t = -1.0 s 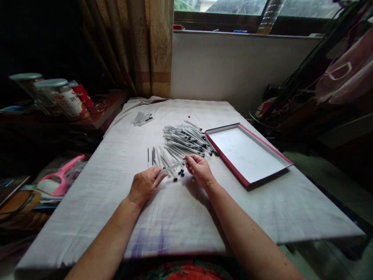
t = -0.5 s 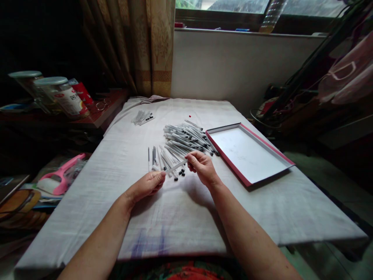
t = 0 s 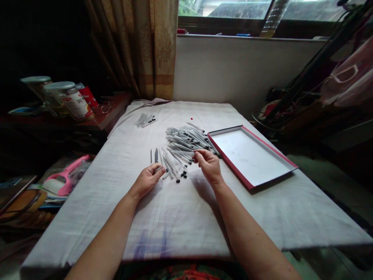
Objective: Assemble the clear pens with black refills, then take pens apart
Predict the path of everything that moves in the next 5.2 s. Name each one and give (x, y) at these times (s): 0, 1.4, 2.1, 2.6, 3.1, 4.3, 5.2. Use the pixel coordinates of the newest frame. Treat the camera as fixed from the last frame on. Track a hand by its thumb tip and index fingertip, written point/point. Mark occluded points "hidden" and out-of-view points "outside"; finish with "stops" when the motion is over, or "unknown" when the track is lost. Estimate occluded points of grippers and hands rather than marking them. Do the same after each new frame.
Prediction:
clear pen: hidden (185, 156) (174, 165) (177, 165) (177, 166) (177, 166) (177, 169)
left hand: (166, 169)/(163, 174) (163, 171)/(163, 169) (165, 172)/(164, 166) (166, 174)/(166, 171) (166, 174)/(165, 181) stops
right hand: (196, 152)/(194, 152) (194, 159)/(193, 159) (192, 157)/(193, 160) (192, 158)/(193, 160) (191, 160)/(190, 157) (191, 159)/(189, 161) (191, 165)/(190, 162)

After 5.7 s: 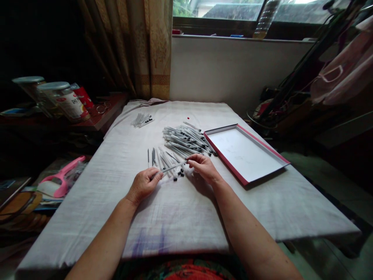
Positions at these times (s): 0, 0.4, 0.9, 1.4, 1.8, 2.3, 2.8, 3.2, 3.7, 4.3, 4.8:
clear pen: (173, 166) (171, 164) (171, 166) (197, 151) (177, 161) (173, 166) (176, 164) (197, 148) (178, 166) hidden hidden
left hand: (162, 174)/(160, 181) (157, 173)/(158, 180) (158, 173)/(159, 179) (151, 165)/(151, 164) (156, 169)/(156, 166) (164, 174)/(167, 173) (171, 172)/(165, 183) (156, 166)/(154, 178) (154, 169)/(154, 165) stops
right hand: (187, 161)/(187, 161) (185, 163)/(185, 162) (184, 161)/(183, 161) (204, 148)/(203, 149) (182, 164)/(181, 166) (187, 156)/(181, 158) (184, 152)/(181, 158) (206, 140)/(203, 145) (178, 166)/(176, 163) (198, 153)/(198, 150) (200, 151)/(199, 151)

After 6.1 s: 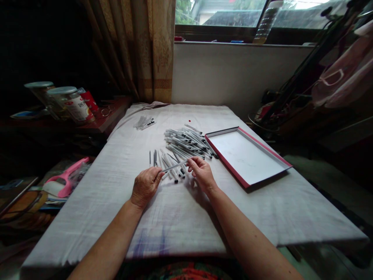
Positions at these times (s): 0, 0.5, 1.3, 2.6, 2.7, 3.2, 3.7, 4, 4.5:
clear pen: (174, 166) (174, 166) (174, 167) (173, 167) (173, 167) (195, 157) (181, 169) (179, 167) (174, 172)
left hand: (164, 174)/(162, 172) (163, 174)/(162, 173) (164, 174)/(162, 174) (161, 173)/(160, 176) (162, 174)/(161, 176) (152, 168)/(152, 169) (152, 168)/(150, 168) (158, 173)/(158, 170) (169, 178)/(159, 187)
right hand: (187, 160)/(187, 161) (187, 161)/(188, 160) (187, 164)/(188, 162) (184, 165)/(182, 164) (185, 163)/(183, 163) (203, 152)/(204, 154) (185, 166)/(184, 166) stops

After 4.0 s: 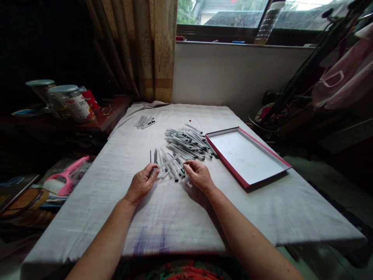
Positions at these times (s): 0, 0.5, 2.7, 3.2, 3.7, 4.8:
clear pen: hidden hidden hidden hidden (182, 154) (191, 154)
bunch of clear pen barrels: (168, 166) (168, 166) (168, 166) (169, 161) (169, 162) (158, 166)
left hand: (159, 172)/(159, 169) (169, 177)/(160, 186) unknown
right hand: (184, 166)/(183, 166) (183, 163)/(185, 167) (189, 163)/(185, 162) (188, 162)/(188, 161) (192, 161)/(193, 163) (203, 151)/(206, 154)

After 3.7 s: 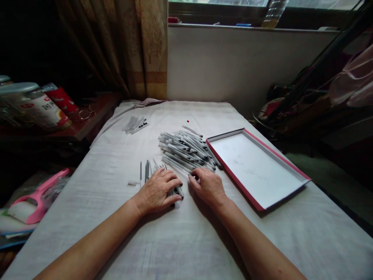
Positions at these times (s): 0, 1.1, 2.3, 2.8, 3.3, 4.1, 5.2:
clear pen: (180, 166) (190, 168) (172, 183) (173, 184) (173, 186) (172, 187) (169, 184)
bunch of clear pen barrels: (163, 179) (150, 183) (150, 175) stops
left hand: (181, 199)/(182, 185) (157, 186)/(155, 168) (158, 188)/(160, 188) (158, 189)/(160, 189) (158, 189)/(160, 190) (158, 190)/(159, 190) (154, 187)/(156, 187)
right hand: (191, 176)/(192, 178) (205, 166)/(209, 167) (189, 179)/(188, 176) (188, 181)/(186, 178) (189, 181)/(188, 181) (188, 183)/(186, 182) (190, 184)/(185, 177)

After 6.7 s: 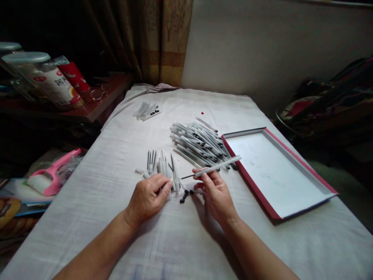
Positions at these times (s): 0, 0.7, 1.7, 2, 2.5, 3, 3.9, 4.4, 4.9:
clear pen: (217, 166) (206, 166) (192, 165) (176, 184) (183, 182) (182, 190) (163, 174) hidden hidden
black pen refill: (188, 177) (149, 163) (152, 158) (152, 158) (152, 158) (152, 158) (152, 158) hidden hidden
bunch of clear pen barrels: (164, 169) (164, 169) (164, 169) (164, 169) (164, 169) (164, 169) (164, 169) (165, 176) (160, 176)
left hand: (169, 182)/(169, 189) (146, 172)/(140, 182) (143, 166)/(144, 166) (172, 180)/(174, 174) (173, 187)/(176, 185) (168, 192)/(167, 194) (154, 169)/(157, 163) (175, 193)/(180, 175) (168, 183)/(168, 164)
right hand: (201, 173)/(197, 172) (195, 178)/(194, 179) (189, 186)/(184, 186) (182, 195)/(177, 194) (190, 186)/(189, 169) (198, 190)/(196, 192) (191, 169)/(188, 168) (202, 170)/(203, 171) (207, 168)/(203, 168)

